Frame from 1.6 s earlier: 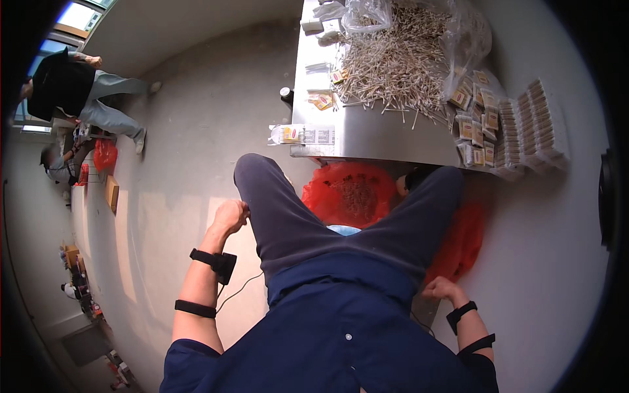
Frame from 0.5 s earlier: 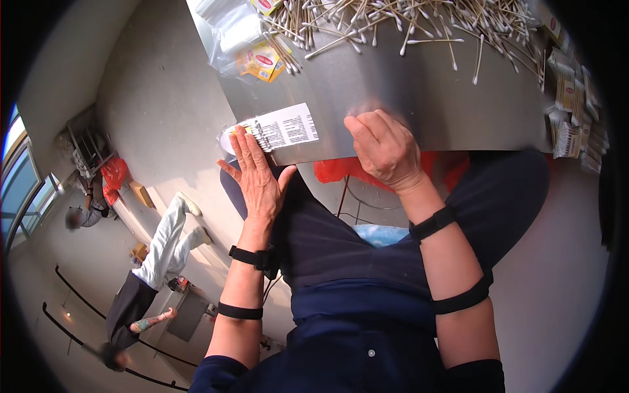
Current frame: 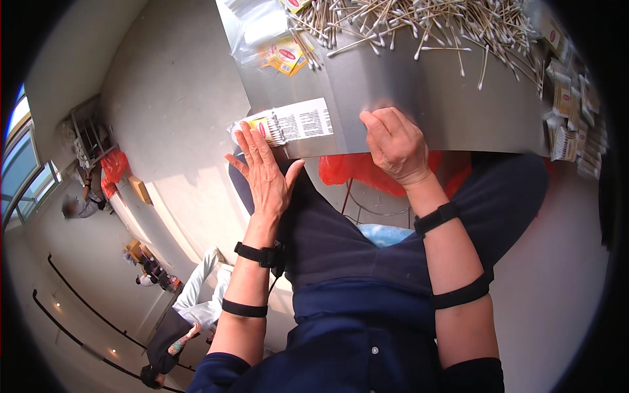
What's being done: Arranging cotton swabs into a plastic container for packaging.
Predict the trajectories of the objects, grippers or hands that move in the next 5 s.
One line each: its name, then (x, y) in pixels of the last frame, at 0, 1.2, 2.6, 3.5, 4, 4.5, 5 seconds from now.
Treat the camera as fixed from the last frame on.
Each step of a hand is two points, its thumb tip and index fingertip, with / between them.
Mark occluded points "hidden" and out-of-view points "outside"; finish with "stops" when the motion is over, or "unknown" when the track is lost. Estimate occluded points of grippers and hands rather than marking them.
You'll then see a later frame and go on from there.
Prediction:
bunch of wooden cotton swabs: hidden hidden (394, 99) (396, 84) (378, 112) (389, 104) (346, 100)
left hand: (305, 161)/(252, 127) (410, 69)/(404, 58) (377, 112)/(377, 95) (402, 110)/(386, 87) (362, 123)/(361, 103) (388, 143)/(380, 89) (339, 122)/(323, 86)
right hand: (372, 130)/(365, 117) (446, 60)/(446, 53) (456, 80)/(460, 82) (419, 93)/(413, 74) (465, 95)/(472, 89) (422, 146)/(444, 102) (368, 205)/(349, 173)

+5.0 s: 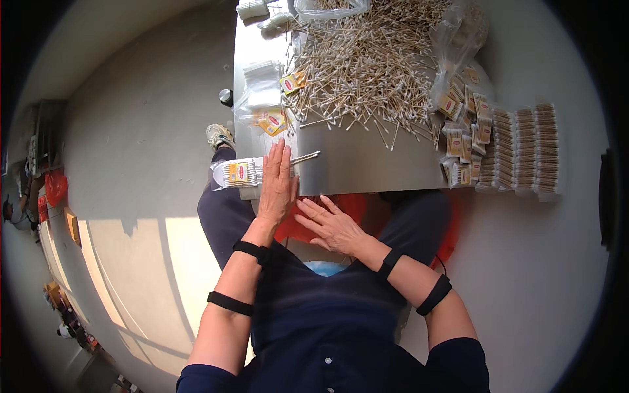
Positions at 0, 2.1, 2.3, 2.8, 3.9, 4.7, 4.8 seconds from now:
bunch of wooden cotton swabs: (305, 157) (306, 159) (306, 164) (316, 168) (312, 172) (326, 170) (327, 172)
wooden cotton swab: (316, 123) (316, 123) (316, 123) (310, 132) (330, 156) (321, 158) (321, 158)
left hand: (293, 177)/(290, 147) (268, 210)/(251, 177) (282, 207)/(283, 179) (314, 178)/(313, 160) (286, 160)/(287, 151) (316, 178)/(317, 168) (316, 179)/(317, 170)
right hand: (311, 243)/(297, 216) (316, 163)/(316, 160) (316, 167)/(317, 162) (325, 132)/(324, 128) (341, 161)/(345, 160) (325, 135)/(330, 131) (322, 131)/(325, 128)

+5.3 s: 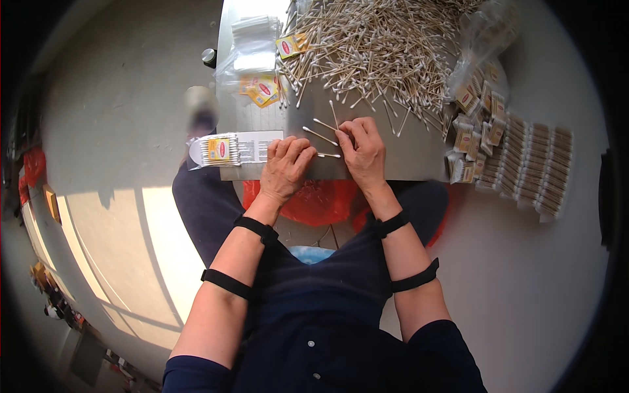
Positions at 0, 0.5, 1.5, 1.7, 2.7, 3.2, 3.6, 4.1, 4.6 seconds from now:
left hand: (308, 158)/(313, 151) (309, 159)/(313, 148) (311, 156)/(317, 139) (309, 156)/(317, 139) (312, 156)/(320, 133) stops
right hand: (339, 133)/(342, 129) (327, 136)/(331, 131) (370, 124)/(374, 126) (364, 138)/(368, 135) (338, 115)/(340, 113) (351, 121)/(353, 114) (336, 128)/(340, 122) (351, 108)/(362, 109) (362, 129)/(366, 128)

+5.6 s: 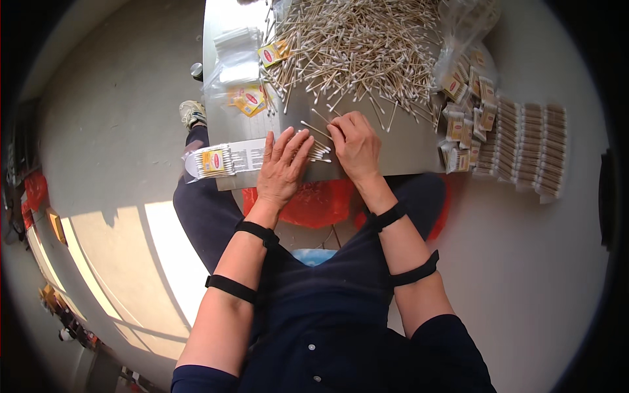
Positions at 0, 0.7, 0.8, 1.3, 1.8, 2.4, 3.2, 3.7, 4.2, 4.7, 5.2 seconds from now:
bunch of wooden cotton swabs: (317, 150) (317, 150) (317, 150) (319, 148) (313, 149) (309, 140) stops
wooden cotton swab: (392, 117) (392, 117) (392, 117) (392, 117) (392, 117) (392, 117) (392, 117) (392, 117) (392, 117) (397, 120) (373, 126)
wooden cotton swab: hidden hidden hidden hidden hidden hidden (310, 154) (309, 155) (322, 168) hidden hidden
right hand: (330, 128)/(335, 126) (338, 107)/(349, 110) (349, 114)/(358, 117) (352, 132)/(357, 127) (363, 124)/(367, 122) (348, 144)/(349, 141) (348, 139)/(346, 124) (330, 157)/(332, 150) (344, 170)/(347, 166) (391, 140)/(398, 140) (380, 134)/(384, 134)

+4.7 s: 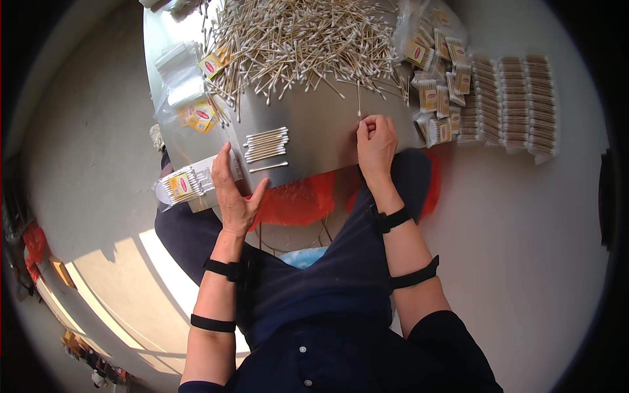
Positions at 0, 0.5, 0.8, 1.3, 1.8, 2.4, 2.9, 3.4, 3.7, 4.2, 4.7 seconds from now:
bunch of wooden cotton swabs: (265, 145) (265, 145) (265, 145) (264, 148) (263, 150) stops
wooden cotton swab: (359, 100) (331, 113) (260, 130) hidden hidden hidden hidden hidden hidden hidden hidden
left hand: (264, 179)/(224, 148) (264, 177)/(227, 146) (268, 171)/(227, 138) (249, 151)/(226, 126) (250, 145)/(221, 123) (266, 173)/(223, 137) (260, 163)/(221, 132) (242, 159)/(208, 133) (248, 162)/(211, 133) (239, 155)/(208, 134) (241, 148)/(214, 125)
right hand: (359, 123)/(367, 121) (344, 119)/(348, 119) (282, 122)/(284, 119) (291, 132)/(282, 113) (298, 129)/(292, 108) (269, 137)/(269, 133) (281, 135)/(279, 128) (259, 138)/(260, 133) (259, 139)/(259, 134) (298, 129)/(287, 115) (289, 131)/(280, 113)

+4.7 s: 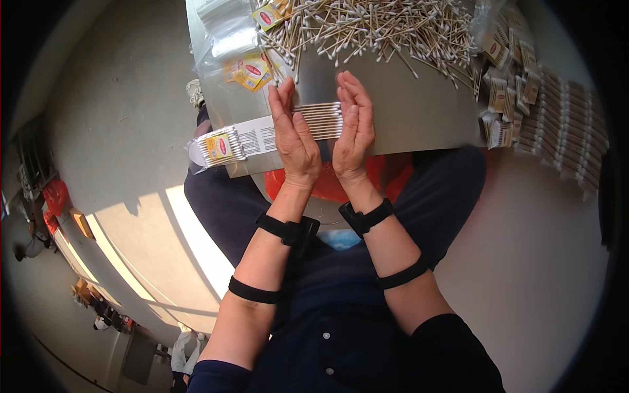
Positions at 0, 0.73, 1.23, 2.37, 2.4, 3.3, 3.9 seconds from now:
bunch of wooden cotton swabs: (319, 121) (316, 121) (277, 132) (265, 129) stops
left hand: (297, 113)/(268, 83) (285, 113)/(261, 84) (258, 119)/(232, 98) (285, 159)/(267, 124) (285, 159)/(268, 122) (284, 157)/(244, 122) (250, 183)/(206, 175)
right hand: (355, 103)/(346, 81) (358, 104)/(349, 80) (304, 111)/(292, 92) (281, 138)/(273, 106) (281, 138)/(273, 106) (299, 122)/(287, 96) (298, 118)/(286, 92)

